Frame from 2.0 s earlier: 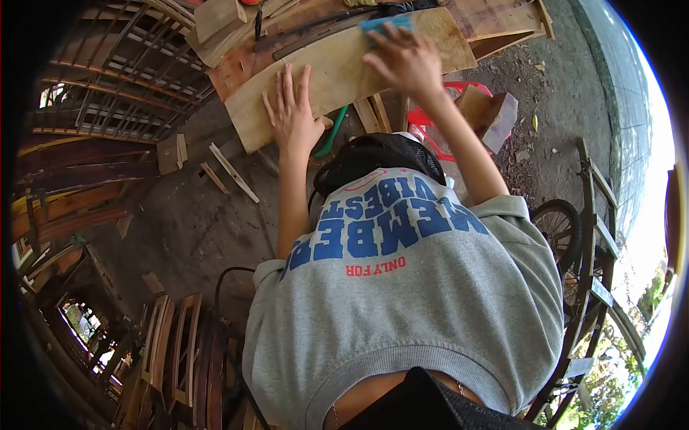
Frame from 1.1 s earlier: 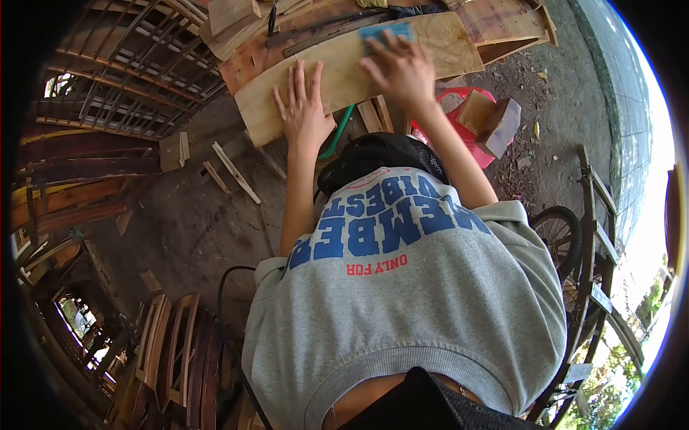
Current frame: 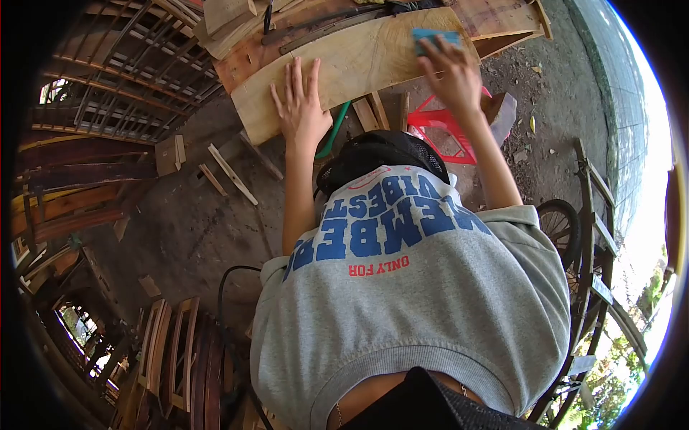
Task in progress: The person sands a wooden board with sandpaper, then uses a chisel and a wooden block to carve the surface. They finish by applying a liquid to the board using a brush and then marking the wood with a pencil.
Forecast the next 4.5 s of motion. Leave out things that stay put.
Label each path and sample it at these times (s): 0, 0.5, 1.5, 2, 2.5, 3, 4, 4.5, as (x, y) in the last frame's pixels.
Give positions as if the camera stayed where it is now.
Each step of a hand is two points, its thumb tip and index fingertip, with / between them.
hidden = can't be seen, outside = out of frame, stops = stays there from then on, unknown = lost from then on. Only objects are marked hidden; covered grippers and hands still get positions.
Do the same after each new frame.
blue sandpaper: (436, 41) (457, 46) (439, 47) (460, 52) (476, 50) (469, 49) (378, 55) (267, 112)
light curved wooden board: (351, 63) (351, 63) (348, 64) (365, 59) (369, 58) (369, 60) (362, 61) (357, 64)
left hand: (319, 107)/(318, 60) (318, 107)/(317, 59) (323, 109)/(314, 60) (325, 108)/(320, 59) (330, 105)/(323, 58) (326, 108)/(322, 59) (402, 71)/(373, 46) (300, 103)/(270, 106)
right hand: (421, 60)/(424, 43) (439, 62)/(445, 45) (427, 71)/(429, 51) (464, 84)/(459, 66) (481, 82)/(474, 64) (478, 79)/(471, 60) (400, 76)/(388, 69) (424, 34)/(418, 39)

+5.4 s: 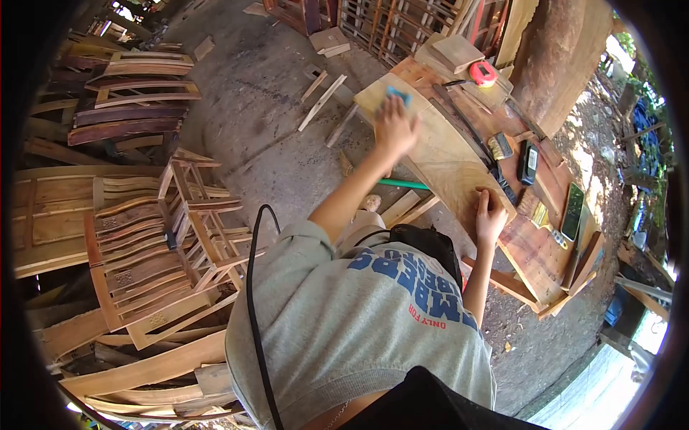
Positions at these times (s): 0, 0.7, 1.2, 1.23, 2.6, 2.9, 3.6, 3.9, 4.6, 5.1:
blue sandpaper: (397, 98) (403, 100) (406, 90) (417, 98) (455, 141) (495, 203) (454, 154) (491, 213) (416, 123) (426, 116)
left hand: (418, 113)/(396, 95) (430, 116)/(405, 98) (431, 104)/(408, 88) (441, 119)/(419, 100) (459, 164)/(454, 145) (499, 227)/(501, 205) (459, 177)/(455, 156) (492, 237)/(496, 216) (424, 142)/(415, 122) (436, 138)/(423, 127)
right hand: (485, 191)/(480, 190) (488, 190)/(482, 189) (487, 191)/(481, 189) (487, 191)/(481, 189) (521, 209)/(511, 210) stops

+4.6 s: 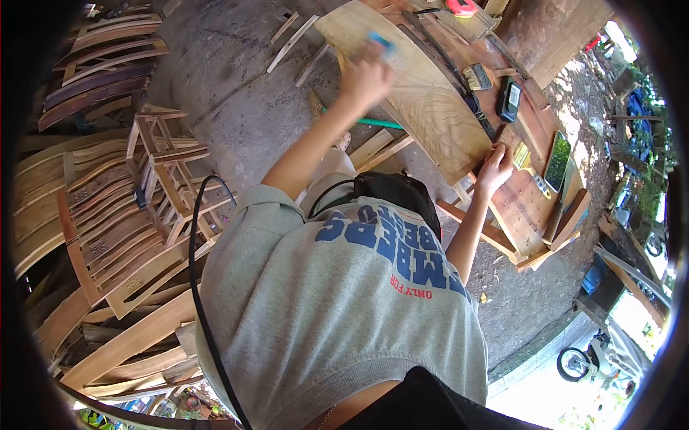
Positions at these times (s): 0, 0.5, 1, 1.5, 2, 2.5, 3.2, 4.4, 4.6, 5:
blue sandpaper: (379, 45) (392, 39) (358, 20) (354, 12) (354, 11) (344, 14) (366, 38) (436, 121) (432, 117) (463, 162)
light curved wooden board: (415, 86) (412, 85) (410, 83) (410, 82) (409, 82) (410, 84) (409, 85) (401, 75) (406, 79) (410, 80)
left hand: (388, 65)/(379, 44) (403, 61)/(388, 51) (359, 28)/(355, 28) (362, 19)/(364, 14) (366, 22)/(363, 16) (367, 24)/(354, 21) (385, 58)/(371, 39) (433, 138)/(441, 124) (419, 122)/(425, 119) (403, 124)/(402, 96)
right hand: (501, 146)/(491, 147) (501, 147)/(491, 148) (501, 146)/(490, 149) (501, 145)/(491, 147) (501, 145)/(490, 147) (501, 145)/(491, 146) (500, 144)/(491, 145) (472, 120)/(464, 120) (435, 124)/(434, 109) (441, 178)/(449, 148)

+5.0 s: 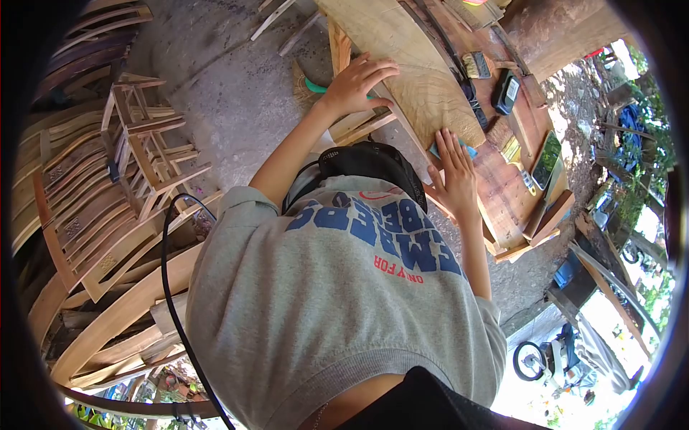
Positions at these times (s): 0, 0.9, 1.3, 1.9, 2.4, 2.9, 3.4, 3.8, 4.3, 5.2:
blue sandpaper: (453, 150) (444, 128) (471, 113) (456, 140) (462, 133) (448, 86) (432, 66) (457, 121) (460, 131) (398, 27)
light curved wooden board: (407, 59) (403, 58) (404, 58) (404, 55) (402, 54) (397, 48) (393, 44) (397, 46) (394, 45) (384, 41)
left hand: (393, 103)/(396, 74) (388, 89)/(393, 75) (388, 89)/(394, 76) (389, 89)/(393, 76) (388, 92)/(393, 78) (388, 92)/(392, 76) (388, 95)/(391, 75) (388, 93)/(392, 78) stops
right hand: (429, 164)/(440, 134) (415, 141)/(434, 109) (446, 112)/(466, 90) (427, 144)/(452, 119) (435, 136)/(458, 113) (422, 91)/(442, 68) (403, 69)/(424, 45) (428, 122)/(452, 99) (434, 133)/(453, 110) (379, 42)/(382, 16)

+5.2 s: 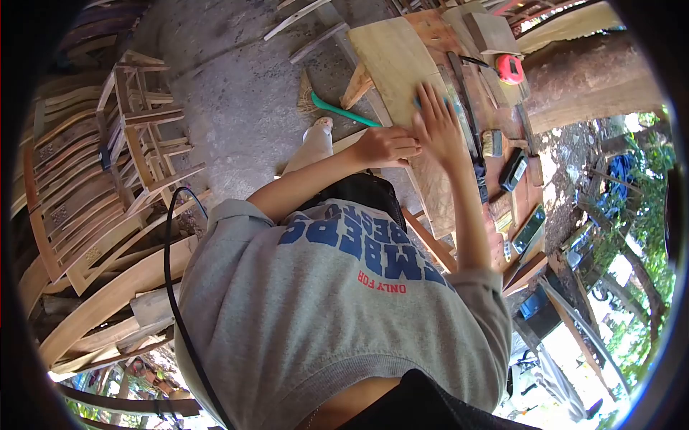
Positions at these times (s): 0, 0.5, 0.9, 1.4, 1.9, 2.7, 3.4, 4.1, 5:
blue sandpaper: (436, 104) (450, 147) (407, 35) (456, 158) (437, 97) (452, 158) (462, 188) (451, 148) (432, 120)
light curved wooden board: (419, 115) (424, 114) (419, 116) (424, 116) (421, 117) (427, 126) (429, 126) (431, 126) (430, 135)
left hand: (403, 162)/(417, 151) (404, 164)/(419, 152) (404, 163)/(419, 151) (406, 164)/(419, 153) (406, 163)/(418, 154) (406, 160)/(416, 153) (409, 160)/(416, 152) (428, 164)/(458, 159) (434, 142)/(439, 122)
right hand: (414, 116)/(423, 86) (428, 156)/(440, 125) (384, 44)/(390, 18) (432, 167)/(446, 137) (410, 108)/(423, 78) (426, 169)/(442, 139) (436, 198)/(455, 169) (430, 160)/(444, 130) (486, 221)/(480, 212)

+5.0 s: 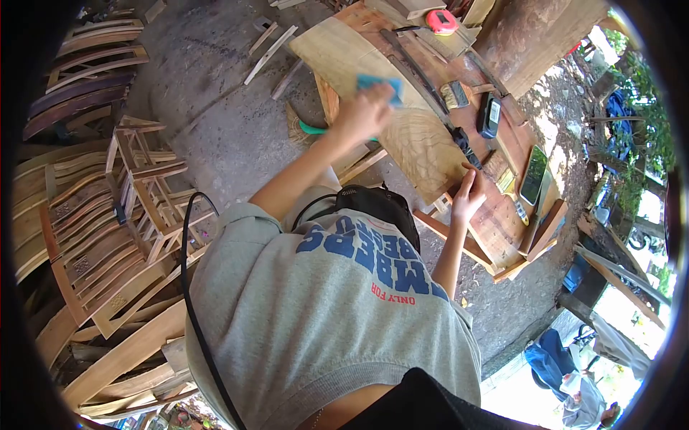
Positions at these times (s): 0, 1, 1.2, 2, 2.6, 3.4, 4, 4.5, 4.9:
blue sandpaper: (380, 89) (372, 87) (317, 37) (430, 149) (382, 106) (383, 117) (320, 58) (319, 41) (325, 31)
light curved wooden board: (385, 104) (390, 103) (390, 105) (387, 105) (386, 107) (389, 109) (396, 115) (401, 116) (412, 123)
left hand: (388, 108)/(388, 90) (375, 100)/(377, 94) (331, 51)/(332, 52) (423, 165)/(432, 159) (387, 131)/(394, 125) (374, 132)/(386, 132) (324, 76)/(330, 70) (320, 51)/(319, 49) (326, 42)/(320, 41)

